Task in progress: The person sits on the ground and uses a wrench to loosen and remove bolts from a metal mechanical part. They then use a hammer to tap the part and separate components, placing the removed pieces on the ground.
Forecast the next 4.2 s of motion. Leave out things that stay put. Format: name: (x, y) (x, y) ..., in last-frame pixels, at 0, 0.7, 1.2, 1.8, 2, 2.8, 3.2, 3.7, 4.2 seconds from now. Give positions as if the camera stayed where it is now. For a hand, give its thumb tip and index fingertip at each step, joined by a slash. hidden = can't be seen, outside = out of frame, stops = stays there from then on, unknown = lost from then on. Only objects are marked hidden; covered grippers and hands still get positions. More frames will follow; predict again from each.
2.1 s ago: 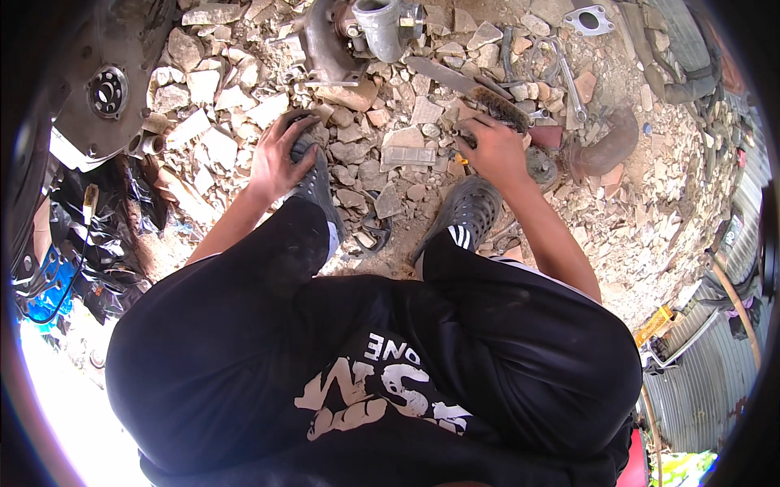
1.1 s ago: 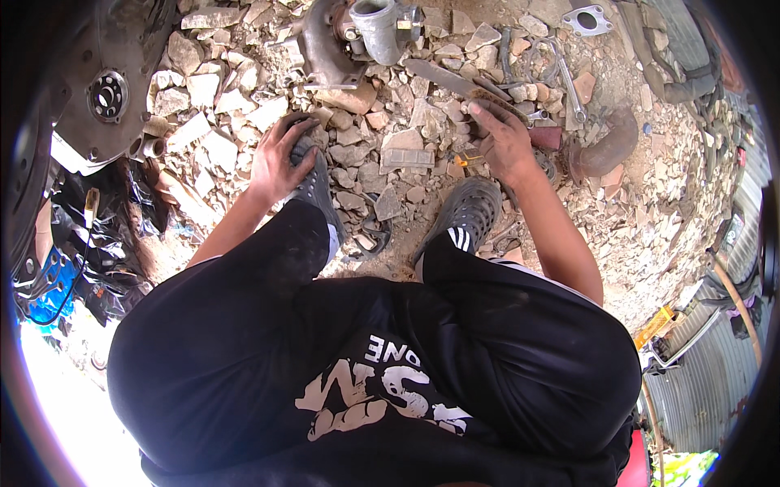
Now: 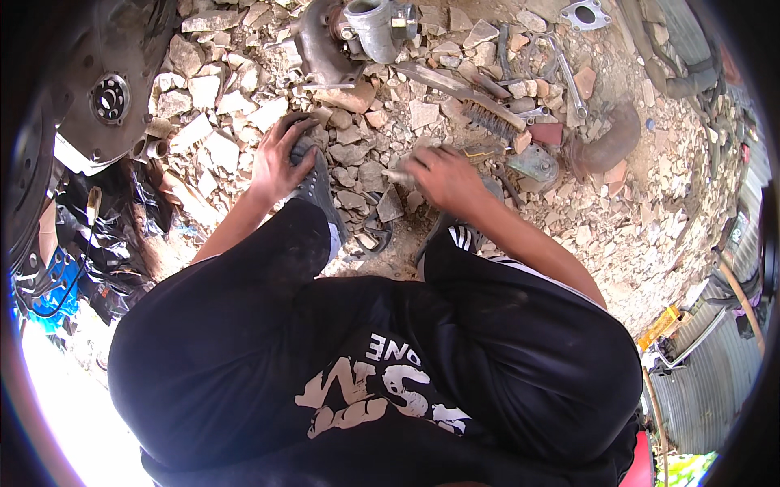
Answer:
wire brush with wooden handle: (464, 95) (464, 95) (460, 88) (387, 167) stops
short shiny wrench: (531, 114) (531, 114) (531, 114) (531, 114) (531, 114) (538, 119) (519, 125) (481, 139) (481, 139)
silver combination wrench: hidden hidden hidden hidden hidden (511, 109) (499, 130) hidden hidden
ribbed rectangular tile shard: (400, 177) (415, 186) (413, 210) stops
curved dark strip: (503, 52) (503, 52) (503, 52) (503, 52) (503, 52) (503, 52) (503, 52) (492, 69) (381, 86)
left hand: (313, 148)/(314, 121) (313, 148)/(313, 120) (312, 148)/(314, 120) (312, 148)/(313, 121) (311, 148)/(313, 121) (311, 148)/(312, 120) (308, 150)/(311, 121) (309, 145)/(311, 118) (384, 137)/(410, 107)
right hand: (421, 179)/(406, 162) (427, 173)/(422, 152) (471, 134)/(477, 108) (418, 182)/(422, 148) (447, 151)/(459, 127) (501, 138)/(496, 123) (462, 164)/(461, 141) (457, 120)/(478, 95) (462, 124)/(482, 96)

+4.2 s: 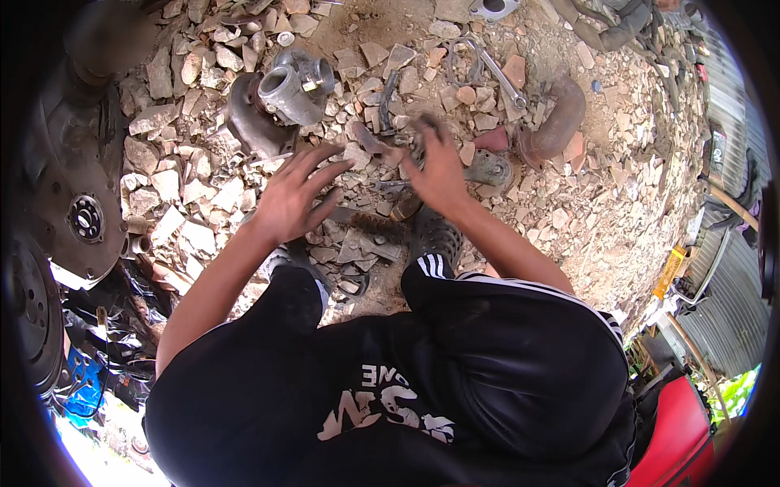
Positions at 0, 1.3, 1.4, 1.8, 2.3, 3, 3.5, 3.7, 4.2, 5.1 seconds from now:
left hand: (334, 192)/(349, 157) (346, 199)/(343, 166) (345, 199)/(343, 166) (343, 200)/(343, 165) (341, 202)/(342, 168) (340, 203)/(343, 167) (338, 202)/(341, 169) (338, 202)/(341, 169) (336, 203)/(339, 170) (250, 99)/(222, 81)
right hand: (406, 154)/(418, 122) (404, 108)/(419, 81) (402, 126)/(412, 101) (425, 58)/(426, 47) (429, 54)/(437, 43) (418, 52)/(425, 40) (418, 76)/(425, 52) (410, 102)/(412, 83) (418, 101)/(433, 73) (436, 170)/(433, 154)

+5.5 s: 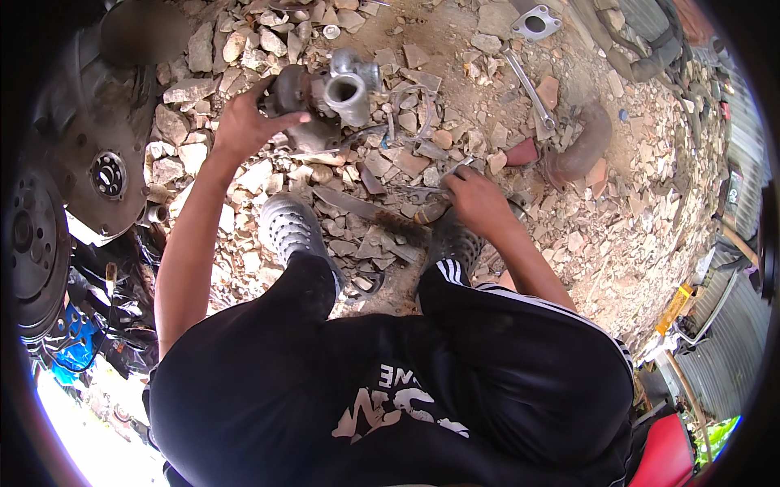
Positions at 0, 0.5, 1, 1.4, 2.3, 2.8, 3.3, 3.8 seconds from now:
metal turbocharger: (318, 100) (355, 118) (356, 116) (353, 119) (347, 114) (346, 114) (352, 115) (359, 115)
short shiny wrench: (423, 190) (465, 155) (474, 96) stops
small dull steel wrench: hidden hidden hidden hidden hidden hidden (499, 228) (523, 167)
left hand: (305, 118)/(271, 76) (339, 164)/(303, 123) (336, 165)/(301, 124) (337, 165)/(294, 136) (332, 156)/(287, 133) (330, 157)/(286, 135) (340, 156)/(296, 128) (342, 157)/(290, 117)
right hand: (453, 194)/(451, 181) (486, 146)/(493, 138) (477, 171)/(477, 154) (474, 149)/(480, 128) (501, 185)/(511, 167) (520, 209)/(534, 196) (492, 226)/(498, 214) (528, 173)/(524, 162)

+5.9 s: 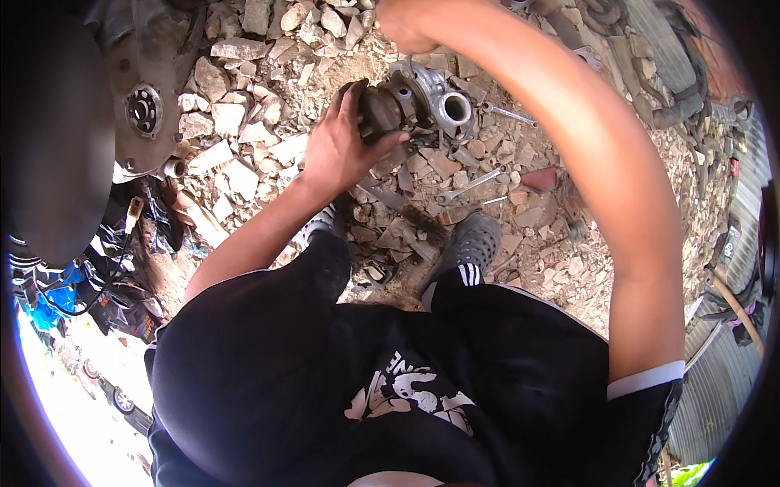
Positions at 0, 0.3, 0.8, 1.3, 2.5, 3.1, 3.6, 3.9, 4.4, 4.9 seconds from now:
metal turbocharger: (407, 107) (410, 105) (409, 102) (408, 106) (408, 102) (413, 100) (414, 104) (409, 104) (422, 110) (426, 113)
small dull steel wrench: hidden (427, 66) (406, 64) (417, 72) hidden (427, 65) hidden hidden hidden (436, 74)
left hand: (402, 140)/(356, 81) (411, 134)/(359, 81) (408, 132)/(358, 77) (409, 132)/(355, 80) (404, 134)/(357, 76) (406, 139)/(355, 79) (406, 140)/(354, 77) (407, 140)/(353, 78) (414, 145)/(367, 78) (418, 148)/(378, 75)
right hand: (409, 40)/(409, 33) (438, 68)/(454, 68) (432, 70)/(443, 74) (421, 75)/(437, 77) (432, 96)/(440, 64) (435, 58)/(451, 59) (423, 56)/(428, 51) (429, 65)/(427, 67) (453, 75)/(459, 85) (458, 93)/(461, 94)

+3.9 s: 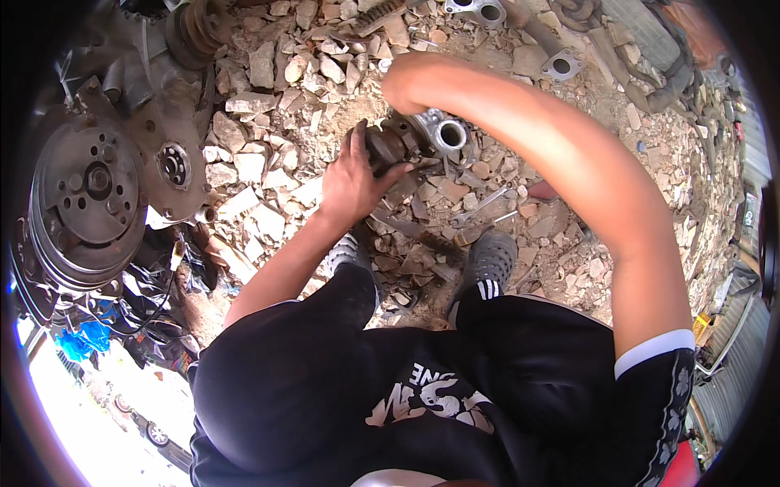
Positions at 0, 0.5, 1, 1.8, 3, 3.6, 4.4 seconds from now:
metal turbocharger: (408, 139) (421, 142) (425, 144) (431, 147) (427, 146) stops
small dull steel wrench: hidden hidden (428, 107) (445, 114) (457, 133) (467, 140) (463, 171)
left hand: (411, 172)/(355, 121) (418, 176)/(367, 120) (423, 178)/(377, 116) (427, 180)/(387, 114) (417, 181)/(390, 113) (424, 178)/(388, 114) (425, 186)/(369, 134)
right hand: (420, 100)/(419, 102) (442, 105)/(450, 113) (451, 121)/(455, 121) (457, 131)/(460, 138) (468, 147)/(471, 144) (475, 159)/(481, 149) (481, 190)/(485, 186)

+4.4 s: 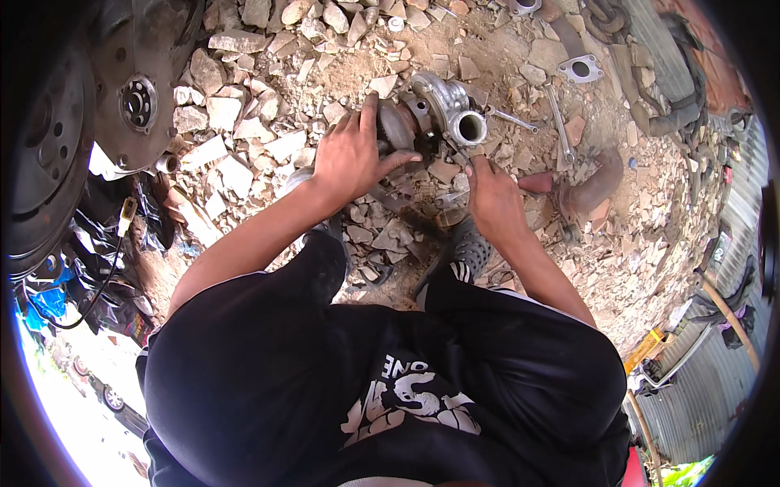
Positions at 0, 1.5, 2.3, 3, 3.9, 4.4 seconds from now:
metal turbocharger: (422, 118) (426, 123) (423, 114) (419, 108) (470, 180) (472, 178)
small dull steel wrench: (457, 150) (450, 150) (444, 137) (432, 149) (528, 182) (512, 187)
left hand: (415, 159)/(363, 94) (421, 158)/(385, 100) (422, 142)/(378, 92) (415, 146)/(364, 86) (422, 204)/(464, 173) (426, 204)/(464, 166)
right hand: (473, 174)/(478, 170) (447, 159)/(456, 170) (447, 142)/(452, 151) (434, 160)/(441, 170) (546, 173)/(532, 181) (524, 195)/(531, 197)

